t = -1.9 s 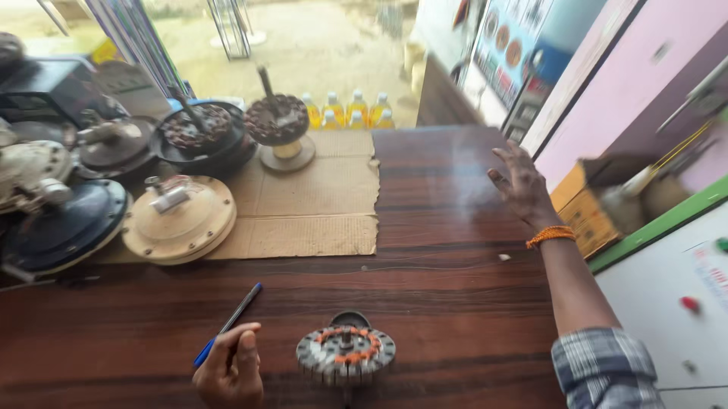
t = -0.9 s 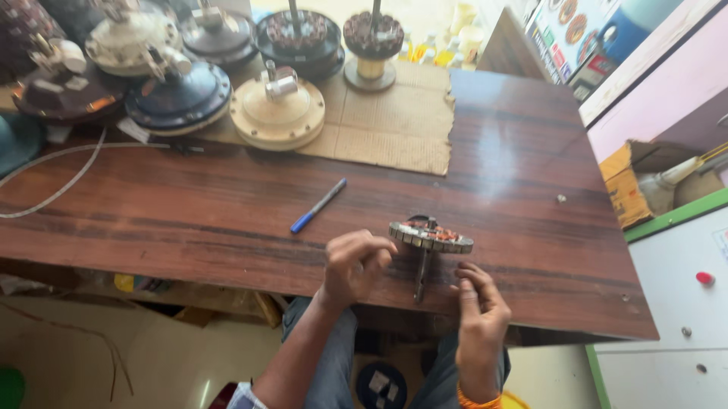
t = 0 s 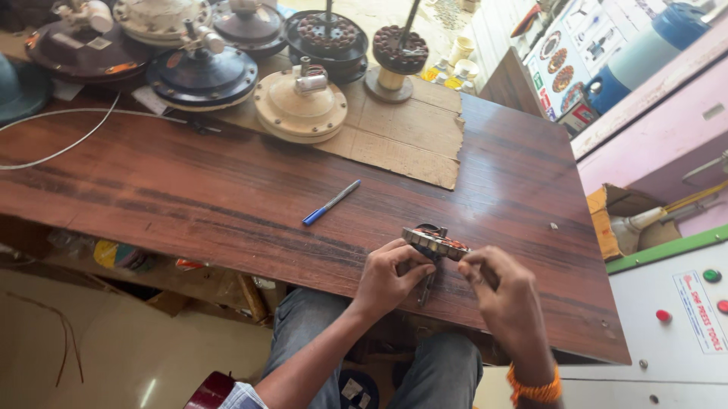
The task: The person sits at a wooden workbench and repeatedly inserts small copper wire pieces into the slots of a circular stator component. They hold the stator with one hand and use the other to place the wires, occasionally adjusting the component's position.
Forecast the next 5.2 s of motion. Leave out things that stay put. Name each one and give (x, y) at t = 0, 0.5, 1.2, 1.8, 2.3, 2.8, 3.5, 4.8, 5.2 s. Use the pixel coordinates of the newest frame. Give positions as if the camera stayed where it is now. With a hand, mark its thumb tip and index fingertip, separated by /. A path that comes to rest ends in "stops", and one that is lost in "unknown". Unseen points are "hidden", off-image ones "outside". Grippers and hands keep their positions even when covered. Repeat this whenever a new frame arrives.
circular metal stator with copper wire windings and shaft: (436, 244) (397, 257) (394, 274) (395, 276) (398, 273) (380, 264) (379, 262) (387, 261) (386, 261)
left hand: (431, 268)/(425, 263) (401, 268)/(397, 270) (399, 286)/(410, 251) (401, 285)/(411, 263) (401, 285)/(412, 263) (385, 274)/(390, 252) (376, 276)/(386, 250) (384, 275)/(395, 248) (383, 275)/(393, 248)
right hand: (466, 268)/(468, 267) (420, 234)/(424, 230) (437, 281)/(435, 276) (416, 298)/(416, 293) (434, 285)/(435, 280) (432, 258)/(436, 250) (406, 277)/(406, 266) (413, 292)/(413, 283) (414, 296)/(415, 281)

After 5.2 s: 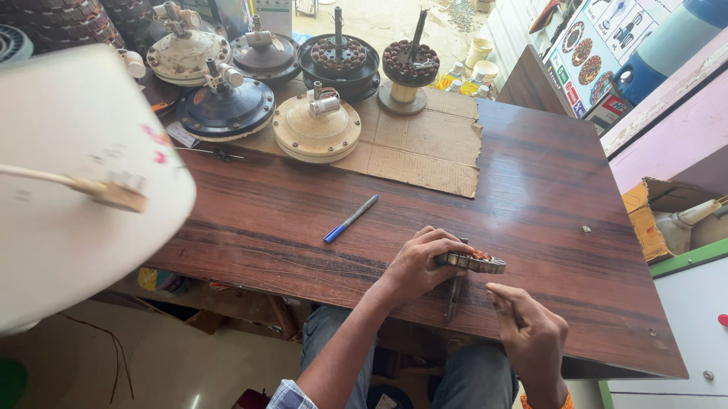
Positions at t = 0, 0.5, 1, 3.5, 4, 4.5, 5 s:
circular metal stator with copper wire windings and shaft: (471, 261) (474, 261) (412, 274) stops
left hand: (465, 274)/(474, 250) (463, 270)/(471, 247) (405, 255)/(404, 245) (405, 242)/(410, 239) (397, 322)/(388, 324) (379, 306)/(381, 301) (355, 320)/(352, 315)
right hand: (494, 293)/(493, 279) (481, 297)/(478, 287) (592, 402)/(591, 396) outside (473, 362)/(465, 348) (417, 289)/(435, 269) (386, 287)/(393, 277)

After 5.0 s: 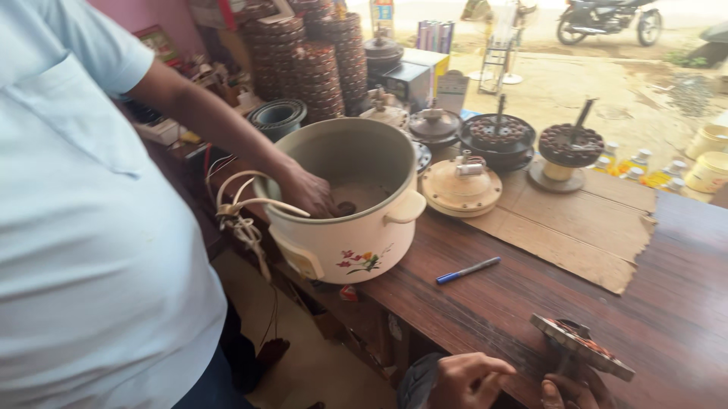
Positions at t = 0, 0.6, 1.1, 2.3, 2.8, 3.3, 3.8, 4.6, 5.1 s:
circular metal stator with copper wire windings and shaft: (581, 347) (581, 347) (581, 347) (581, 347) (607, 351) (597, 351) (610, 352) (628, 365) (618, 363)
left hand: (509, 375)/(508, 370) (466, 334)/(466, 325) (248, 284)/(273, 246) outside/(617, 406) (594, 390)/(596, 380) (581, 372)/(588, 370) (600, 370)/(601, 370) (605, 377)/(613, 350) (606, 379)/(618, 354)
right hand: (545, 363)/(553, 357) outside (601, 404)/(596, 407) outside outside (627, 326)/(629, 322) (679, 332)/(683, 332) outside outside

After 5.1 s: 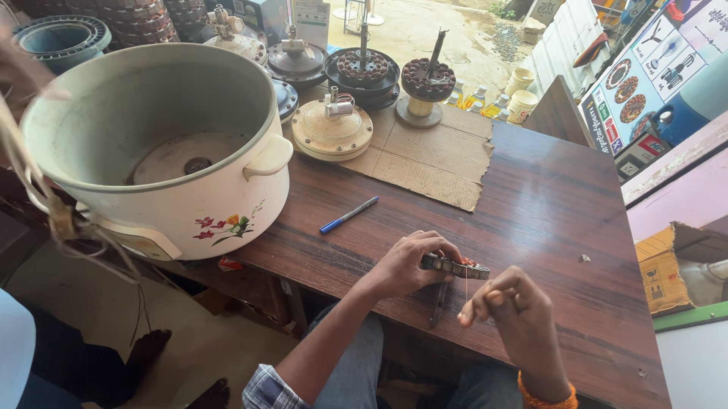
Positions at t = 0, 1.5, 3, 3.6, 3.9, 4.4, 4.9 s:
circular metal stator with copper wire windings and shaft: (456, 266) (449, 268) (450, 266) (453, 263) (454, 264) (442, 261) (453, 265)
left hand: (451, 280)/(458, 258) (449, 282)/(456, 261) (435, 279)/(447, 244) (441, 305)/(452, 296) (449, 302)/(450, 294) (447, 283)/(448, 281) (448, 277)/(447, 278)
right hand: (492, 292)/(489, 296) (517, 284)/(502, 288) (454, 308)/(461, 295) (474, 328)/(477, 321) (470, 314)/(471, 309) (458, 259)/(457, 253) (475, 250)/(474, 248)

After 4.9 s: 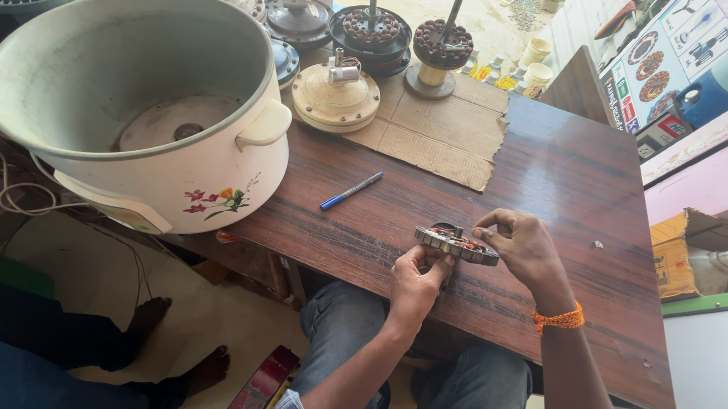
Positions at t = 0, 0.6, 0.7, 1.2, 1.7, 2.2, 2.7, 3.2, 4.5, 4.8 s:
left hand: (450, 256)/(449, 257) (459, 266)/(477, 228) (457, 267)/(476, 226) (453, 261)/(476, 240) (446, 278)/(469, 273) (447, 285)/(446, 279) (447, 259)/(445, 256) (455, 257)/(446, 257) (452, 276)/(472, 261) (447, 290)/(459, 278)
right hand: (480, 229)/(479, 228) (494, 242)/(491, 239) (489, 253)/(486, 246) (461, 277)/(461, 270) (468, 307)/(462, 290) (481, 298)/(481, 291) (470, 225)/(471, 221) (489, 228)/(493, 226) (466, 292)/(465, 285) (472, 323)/(472, 314)

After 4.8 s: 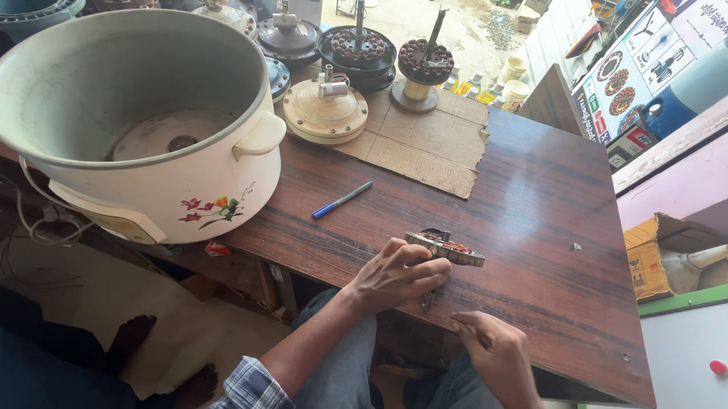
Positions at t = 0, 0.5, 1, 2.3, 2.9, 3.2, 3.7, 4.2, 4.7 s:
left hand: (433, 293)/(443, 281) (437, 277)/(435, 270) (441, 262)/(439, 260) (443, 264)/(453, 242) (436, 280)/(455, 271) (435, 287)/(439, 281) (439, 267)/(436, 269) (447, 262)/(437, 259) (446, 263)/(464, 232)
right hand: (458, 325)/(457, 317) (466, 263)/(467, 258) (458, 229)/(458, 226) (464, 280)/(461, 271) (452, 310)/(452, 304) (475, 320)/(477, 312) (457, 231)/(460, 228) (484, 227)/(489, 226) (499, 249)/(496, 244)

